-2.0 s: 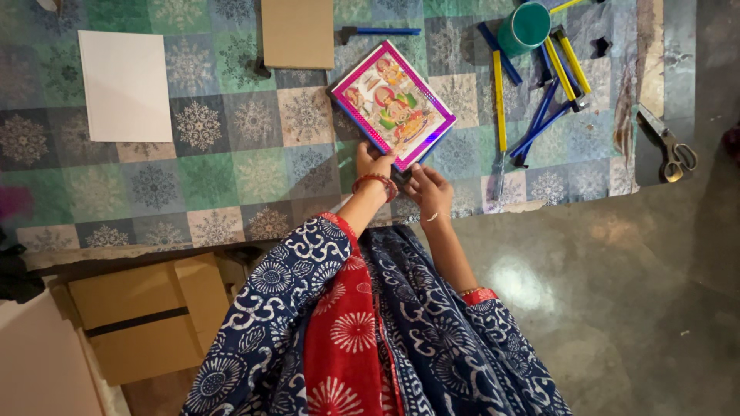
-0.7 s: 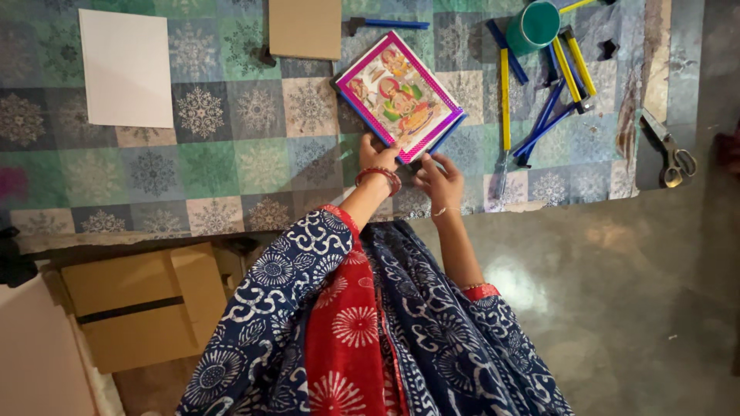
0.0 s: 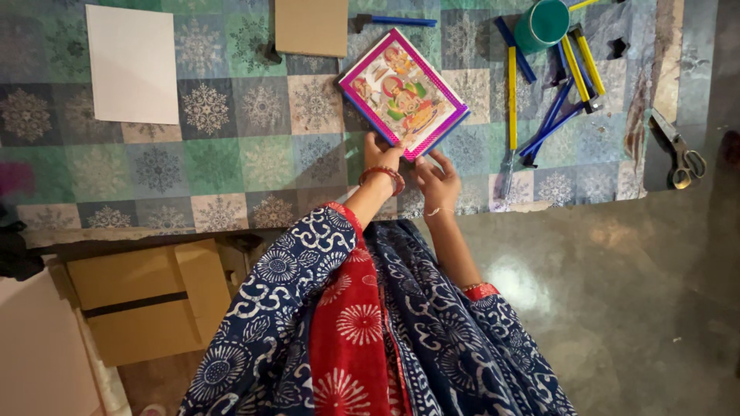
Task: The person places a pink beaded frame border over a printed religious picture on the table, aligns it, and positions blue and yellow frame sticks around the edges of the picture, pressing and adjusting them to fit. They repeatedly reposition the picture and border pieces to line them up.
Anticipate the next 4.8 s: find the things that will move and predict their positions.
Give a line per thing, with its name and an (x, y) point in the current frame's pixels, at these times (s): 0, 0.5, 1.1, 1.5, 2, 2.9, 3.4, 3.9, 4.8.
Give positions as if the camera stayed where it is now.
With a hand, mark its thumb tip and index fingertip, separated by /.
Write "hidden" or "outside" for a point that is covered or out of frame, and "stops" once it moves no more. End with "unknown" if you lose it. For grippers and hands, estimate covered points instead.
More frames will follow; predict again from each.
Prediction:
pink-bordered religious picture: (404, 95) (401, 98) (398, 106) (398, 106) (395, 112) (396, 106) (399, 109) (399, 109) (388, 111)
left hand: (405, 140)/(388, 128) (404, 141)/(388, 132) (390, 151)/(349, 114) (389, 152)/(350, 113) (383, 147)/(347, 102) (384, 138)/(350, 93) (386, 140)/(353, 100) (385, 141)/(352, 103) (367, 146)/(343, 100)
right hand: (420, 161)/(429, 150) (424, 156)/(432, 148) (440, 150)/(452, 141) (442, 150)/(456, 140) (434, 158)/(447, 138) (384, 168)/(378, 168) (378, 166)/(382, 160) (378, 167)/(389, 158) (411, 171)/(415, 163)

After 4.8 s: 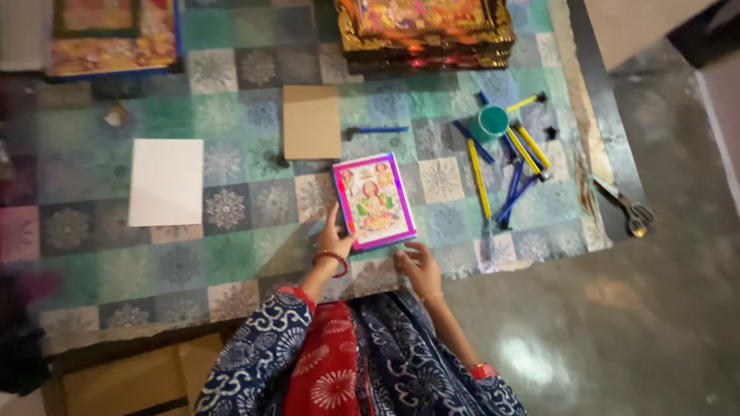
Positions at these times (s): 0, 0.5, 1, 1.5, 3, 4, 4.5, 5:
pink-bordered religious picture: (375, 201) (372, 198) (369, 205) (369, 207) (375, 203) (379, 216) stops
long blue frame stick: (508, 143) (508, 143) (497, 134) (549, 124) (408, 201) (413, 215) stops
left hand: (359, 233)/(335, 196) (350, 232)/(329, 195) (338, 242)/(323, 203) (339, 244)/(323, 206) (351, 240)/(335, 203) (363, 254)/(335, 216) (351, 241)/(328, 219) (345, 237)/(328, 218)
right hand: (401, 250)/(404, 243) (470, 227)/(473, 223) (494, 159)/(496, 154) (537, 162)/(544, 161) (415, 240)/(415, 227) (479, 218)/(485, 208) (474, 211)/(480, 204) (534, 221)/(538, 217)

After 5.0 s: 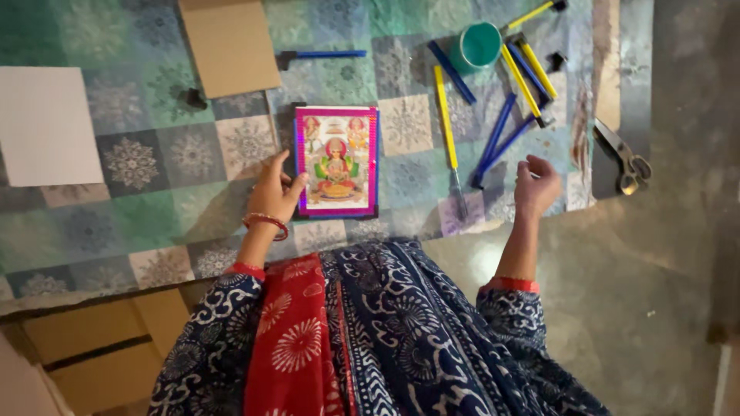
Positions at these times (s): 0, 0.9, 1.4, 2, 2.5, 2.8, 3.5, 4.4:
L-shaped joined blue frame sticks: (519, 131) (524, 138) (545, 155) stops
blue frame stick with black corner: (496, 135) (496, 135) (496, 135) (483, 125) (388, 106) (351, 84) (432, 112) (432, 112)
short blue frame stick: (330, 54) (330, 54) (330, 54) (330, 54) (330, 54) (330, 54) (338, 61) (374, 95)
left hand: (305, 178)/(285, 154) (290, 172)/(276, 157) (292, 174)/(280, 156) (295, 154)/(285, 135) (311, 111)/(308, 93) (336, 111)/(323, 84) (307, 62)/(308, 55) (358, 100)/(352, 99)
right hand: (523, 160)/(529, 155) (511, 177)/(507, 175) (485, 179)/(503, 179) (561, 125)/(572, 107) (366, 57)/(355, 52) (345, 64)/(343, 53) (431, 84)/(434, 66) (397, 104)/(393, 96)

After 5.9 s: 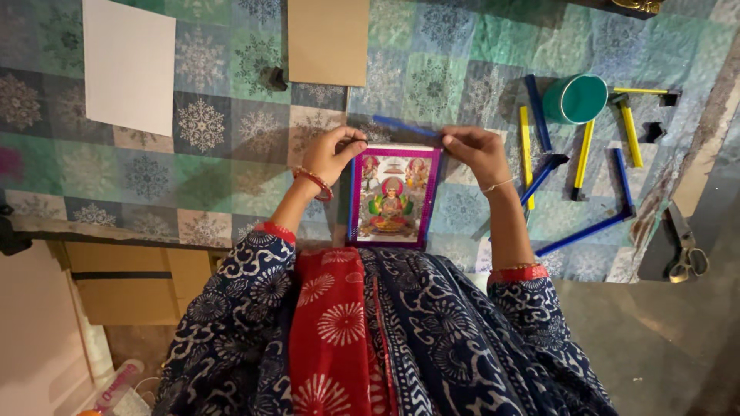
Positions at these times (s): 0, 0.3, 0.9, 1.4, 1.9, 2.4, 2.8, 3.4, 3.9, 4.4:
short blue frame stick: (407, 127) (401, 138) (396, 145) (396, 142) (396, 145) stops
left hand: (364, 145)/(362, 140) (364, 145)/(365, 139) (369, 152)/(365, 143) (355, 138)/(361, 134) (360, 157)/(363, 136) (354, 146)/(359, 138) (354, 144)/(361, 140) (355, 138)/(365, 135) (351, 136)/(362, 132) (361, 145)/(365, 142)
right hand: (449, 141)/(446, 133) (448, 144)/(439, 139) (437, 149)/(431, 142) (440, 146)/(436, 143) (439, 146)/(433, 144) (439, 148)/(433, 145) (438, 149)/(432, 145) (439, 150)/(434, 144) (442, 148)/(437, 145) (446, 164)/(444, 139)

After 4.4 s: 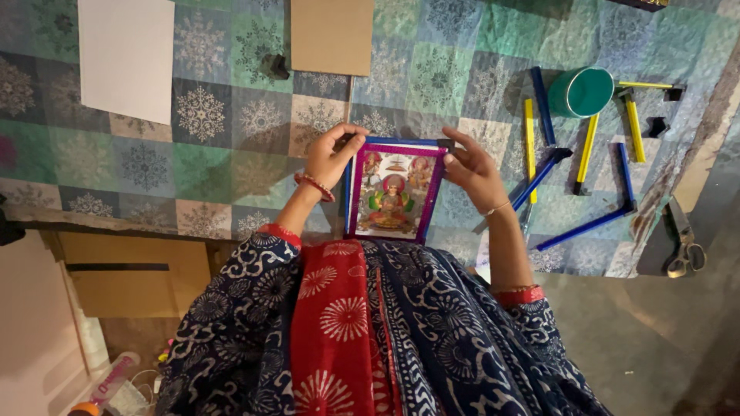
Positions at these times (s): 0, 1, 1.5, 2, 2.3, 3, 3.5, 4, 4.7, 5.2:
pink-bordered religious picture: (394, 192) (393, 175) (396, 165) (404, 134) (404, 137) (406, 141) (405, 145) (406, 147) (395, 174) (394, 184)
long blue frame stick: (435, 196) (434, 180) (436, 171) (447, 146) (447, 147) (449, 150) (449, 153) (448, 156) (438, 181) (436, 190)
short blue frame stick: (401, 141) (404, 119) (409, 109) (421, 74) (420, 76) (421, 82) (417, 84) (417, 88) (407, 118) (406, 132)
left hand: (362, 138)/(365, 134) (361, 118)/(366, 108) (370, 110)/(370, 95) (384, 66)/(383, 51) (381, 64)/(383, 55) (380, 74)/(381, 67) (391, 98)/(382, 70) (391, 97)/(379, 73) (381, 128)/(372, 107) (378, 137)/(374, 126)
right hand: (448, 158)/(446, 132) (455, 127)/(452, 117) (458, 115)/(455, 104) (474, 88)/(469, 75) (477, 91)/(471, 75) (479, 96)/(475, 80) (479, 95)/(473, 80) (477, 103)/(471, 88) (459, 123)/(454, 117) (455, 135)/(449, 129)

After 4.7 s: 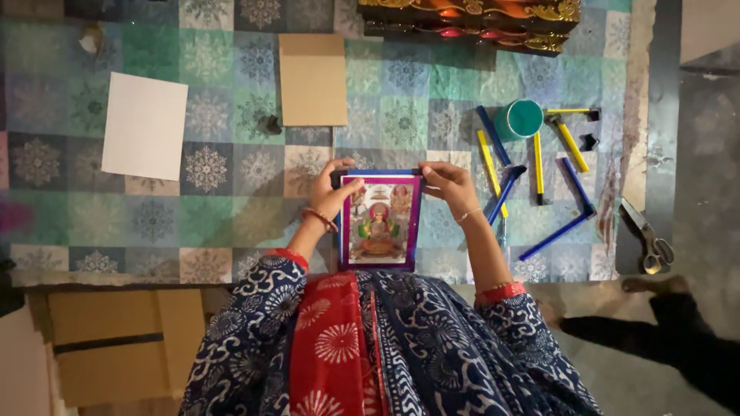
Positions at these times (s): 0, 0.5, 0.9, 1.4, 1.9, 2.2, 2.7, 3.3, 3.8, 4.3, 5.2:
pink-bordered religious picture: (379, 222) (379, 230) (383, 227) (382, 227) (381, 227) (381, 228) (381, 227) (380, 211) (379, 183) (381, 193) (384, 197)
long blue frame stick: (419, 223) (418, 230) (421, 228) (421, 227) (419, 228) (419, 229) (418, 228) (417, 215) (416, 188) (418, 201) (419, 204)
short blue frame stick: (383, 172) (384, 183) (376, 180) (377, 180) (374, 182) (373, 184) (374, 183) (379, 159) (378, 129) (375, 134) (374, 139)
left hand: (361, 182)/(352, 167) (360, 189)/(355, 182) (339, 175)/(348, 175) (342, 185)/(345, 179) (342, 184)/(344, 179) (340, 179)/(345, 176) (343, 181)/(346, 178) (349, 149)/(358, 147) (353, 111)/(360, 114) (366, 119)/(365, 121) (368, 125)/(366, 128)
right hand: (428, 171)/(423, 167) (426, 180)/(421, 176) (406, 180)/(402, 176) (407, 181)/(402, 178) (402, 183)/(398, 178) (402, 184)/(395, 179) (401, 183)/(395, 177) (403, 161)/(399, 158) (400, 131)/(397, 130) (382, 134)/(382, 133) (383, 140)/(384, 136)

